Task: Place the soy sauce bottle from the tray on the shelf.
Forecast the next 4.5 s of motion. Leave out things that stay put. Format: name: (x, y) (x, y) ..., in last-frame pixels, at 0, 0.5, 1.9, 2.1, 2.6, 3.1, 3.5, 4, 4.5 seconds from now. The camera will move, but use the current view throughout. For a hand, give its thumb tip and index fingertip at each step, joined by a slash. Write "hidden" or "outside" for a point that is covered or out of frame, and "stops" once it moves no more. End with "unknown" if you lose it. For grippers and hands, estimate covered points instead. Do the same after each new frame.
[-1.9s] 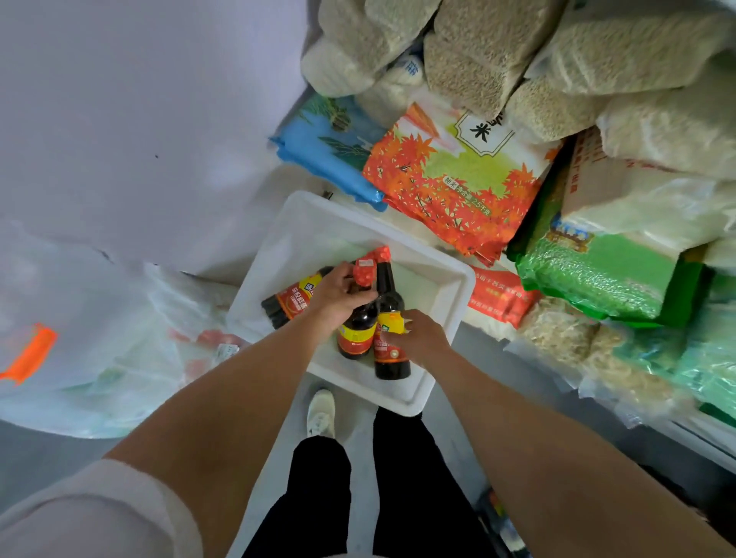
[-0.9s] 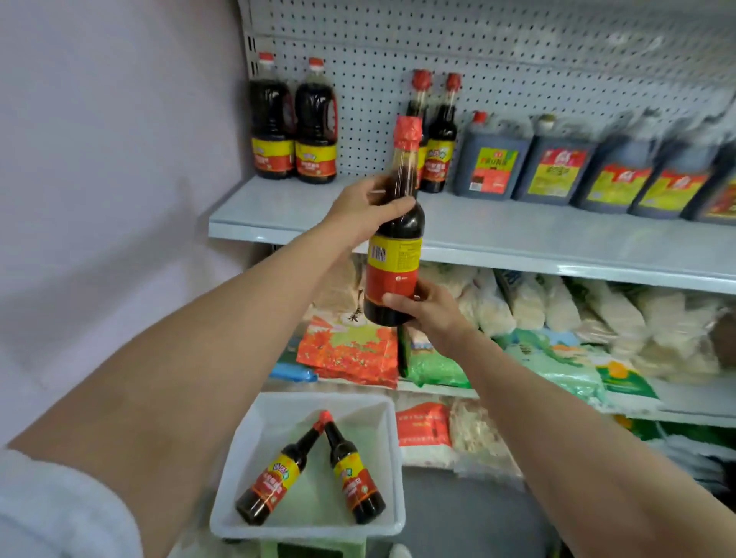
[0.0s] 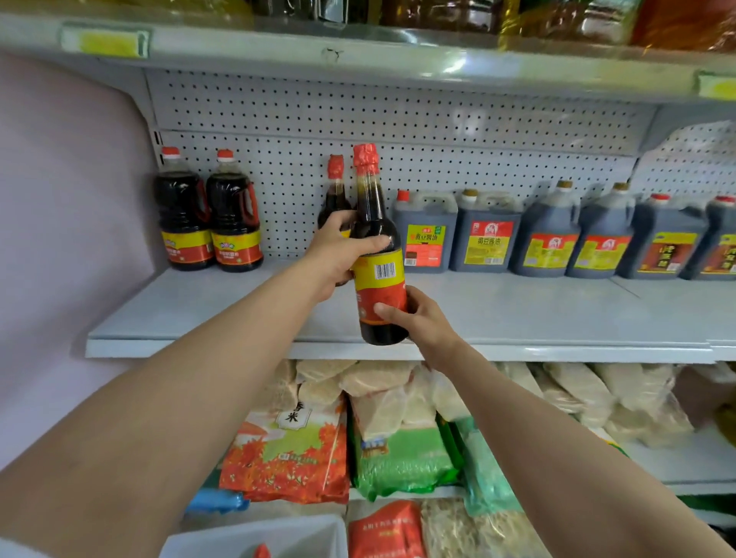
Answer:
slim soy sauce bottle with red cap: (377, 255) (370, 261) (371, 229) stops
left hand: (387, 242)/(365, 216) (392, 248)/(360, 237) (383, 236)/(361, 215) (381, 235)/(360, 216) (340, 286)/(317, 262) (257, 433)/(236, 395) (240, 526)/(220, 478) (254, 552)/(231, 525) outside
right hand: (375, 307)/(384, 292) (379, 300)/(382, 277) (367, 271)/(379, 255) (368, 271)/(377, 256) (361, 301)/(381, 277) (317, 428)/(329, 383) (284, 525)/(297, 465) (285, 557)/(299, 506) outside

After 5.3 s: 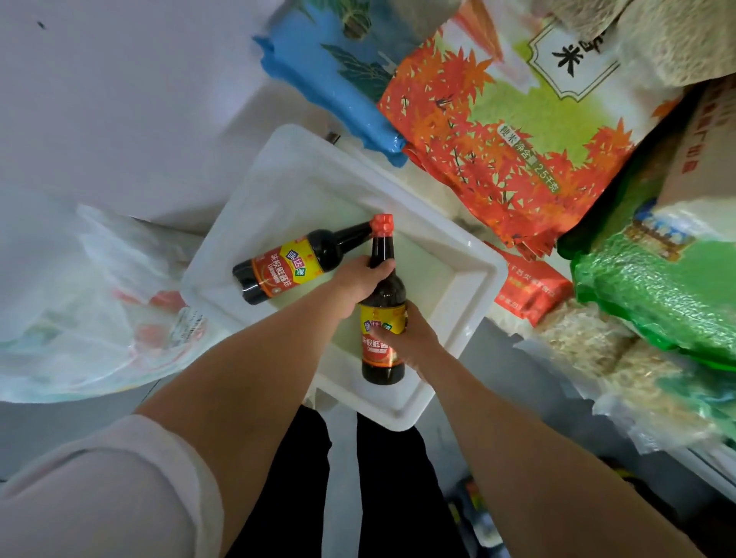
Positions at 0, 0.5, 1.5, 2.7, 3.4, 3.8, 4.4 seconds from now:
slim soy sauce bottle with red cap: (383, 311) (367, 315) hidden hidden hidden hidden hidden
left hand: (395, 262)/(386, 270) (408, 251)/(379, 233) unknown
right hand: (363, 327)/(389, 304) (348, 367)/(379, 318) unknown

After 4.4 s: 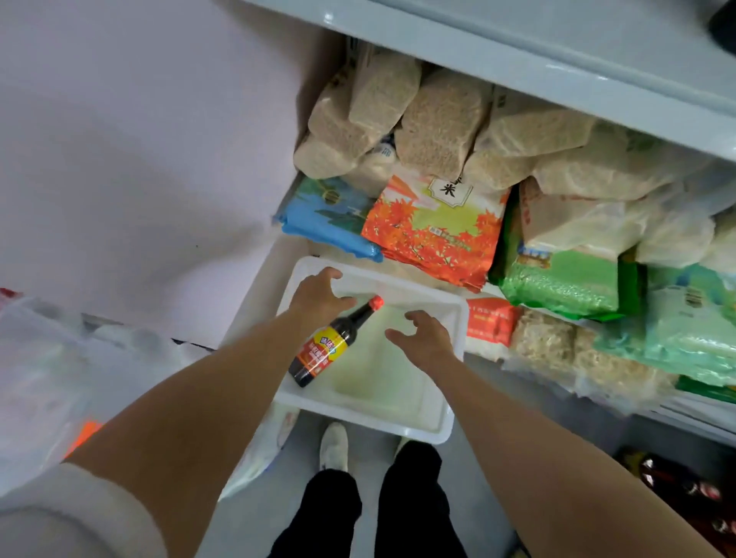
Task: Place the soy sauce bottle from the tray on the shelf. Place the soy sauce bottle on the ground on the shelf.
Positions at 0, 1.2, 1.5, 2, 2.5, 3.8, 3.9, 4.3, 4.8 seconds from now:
slim soy sauce bottle with red cap: (330, 342) (343, 350) (351, 335) (400, 271) outside outside outside outside outside
left hand: (355, 299)/(339, 275) (368, 330)/(359, 327) (374, 311)/(369, 300) (422, 216)/(433, 205) unknown
right hand: (387, 329)/(407, 314) (375, 356)/(388, 347) (356, 362)/(373, 342) (384, 329)/(396, 293) (567, 112)/(596, 60) outside (681, 26)/(703, 9) outside outside

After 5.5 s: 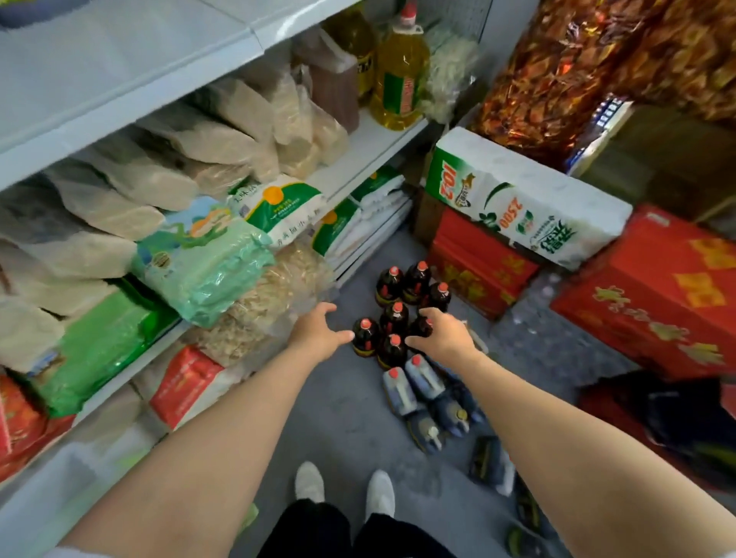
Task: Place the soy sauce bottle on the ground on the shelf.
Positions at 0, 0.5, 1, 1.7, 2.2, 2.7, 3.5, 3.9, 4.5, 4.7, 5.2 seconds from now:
large soy sauce bottle with red handle: (365, 337) (365, 337) (365, 337) (365, 333) (357, 332) (358, 331) (331, 356) (307, 350) (213, 394) (87, 425) outside
left hand: (352, 334)/(333, 307) (350, 329)/(338, 311) (343, 338)/(337, 326) (363, 339)/(365, 319) (356, 344)/(353, 319) (354, 343)/(352, 318) (338, 338)/(324, 331) (312, 323)/(299, 320) (199, 378)/(175, 336) (33, 426)/(12, 354) unknown
right hand: (405, 338)/(421, 312) (395, 346)/(411, 339) (358, 362)/(374, 360) (346, 356)/(374, 345) (346, 352)/(368, 336) (345, 352)/(366, 333) (321, 386)/(331, 371) (305, 393)/(312, 367) (229, 466)/(239, 408) (128, 512)/(154, 422) outside

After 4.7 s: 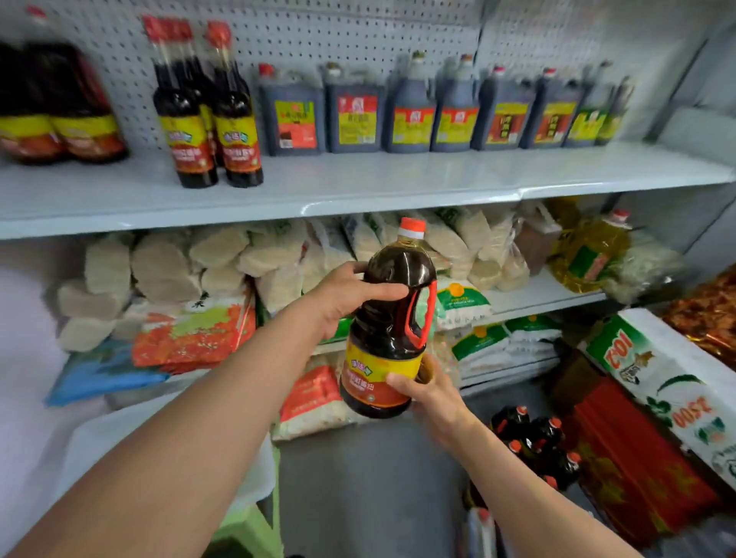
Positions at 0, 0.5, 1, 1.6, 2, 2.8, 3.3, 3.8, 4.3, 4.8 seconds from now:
large soy sauce bottle with red handle: (388, 322) (201, 219) (86, 117) (99, 116) (109, 114) (127, 104) (134, 97) (136, 93) (137, 101) (137, 101)
left hand: (409, 294)/(382, 270) (194, 168)/(193, 165) (63, 70)/(54, 63) (67, 69)/(77, 77) (92, 119)/(78, 101) (131, 143)/(96, 108) (140, 135)/(103, 103) (141, 132)/(101, 101) (123, 157)/(102, 140) (186, 190)/(174, 178)
right hand: (381, 381)/(391, 353) (195, 271)/(230, 248) (97, 171)/(125, 154) (111, 161)/(131, 147) (108, 153)/(145, 141) (140, 141)/(151, 133) (146, 131)/(160, 128) (144, 127)/(158, 126) (138, 136)/(147, 133) (212, 201)/(228, 187)

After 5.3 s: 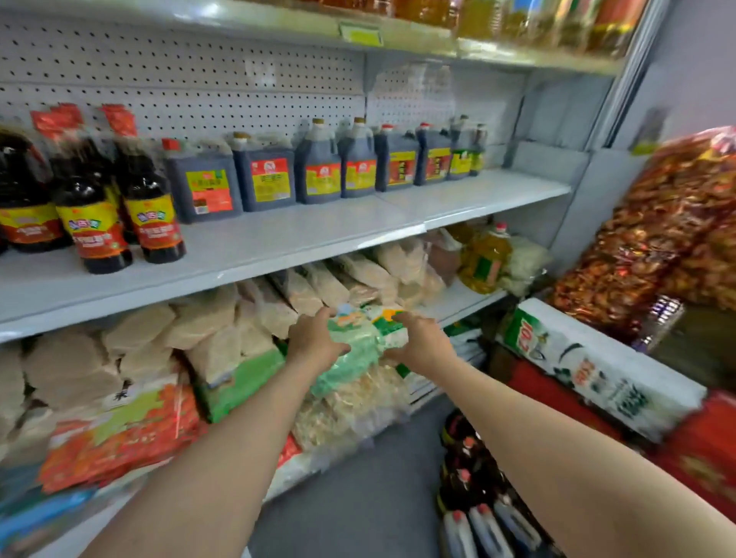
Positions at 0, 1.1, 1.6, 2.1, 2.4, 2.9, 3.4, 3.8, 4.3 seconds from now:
large soy sauce bottle with red handle: (458, 491) (458, 491) (458, 491) (458, 491) (458, 491) (460, 489) (448, 482) (444, 478) (438, 484)
left hand: (353, 349)/(334, 315) (476, 403)/(474, 380) (470, 441)/(463, 420) (459, 475)/(453, 461) (465, 487)/(461, 468) (465, 489)/(470, 476) (444, 471)/(450, 460) (444, 462)/(445, 454) (445, 463)/(445, 457)
right hand: (379, 352)/(393, 318) (509, 424)/(527, 411) (507, 468)/(519, 465) (479, 498)/(493, 503) (469, 501)/(485, 504) (467, 501)/(480, 502) (447, 490)/(463, 486) (440, 487)/(457, 471) (436, 490)/(447, 477)

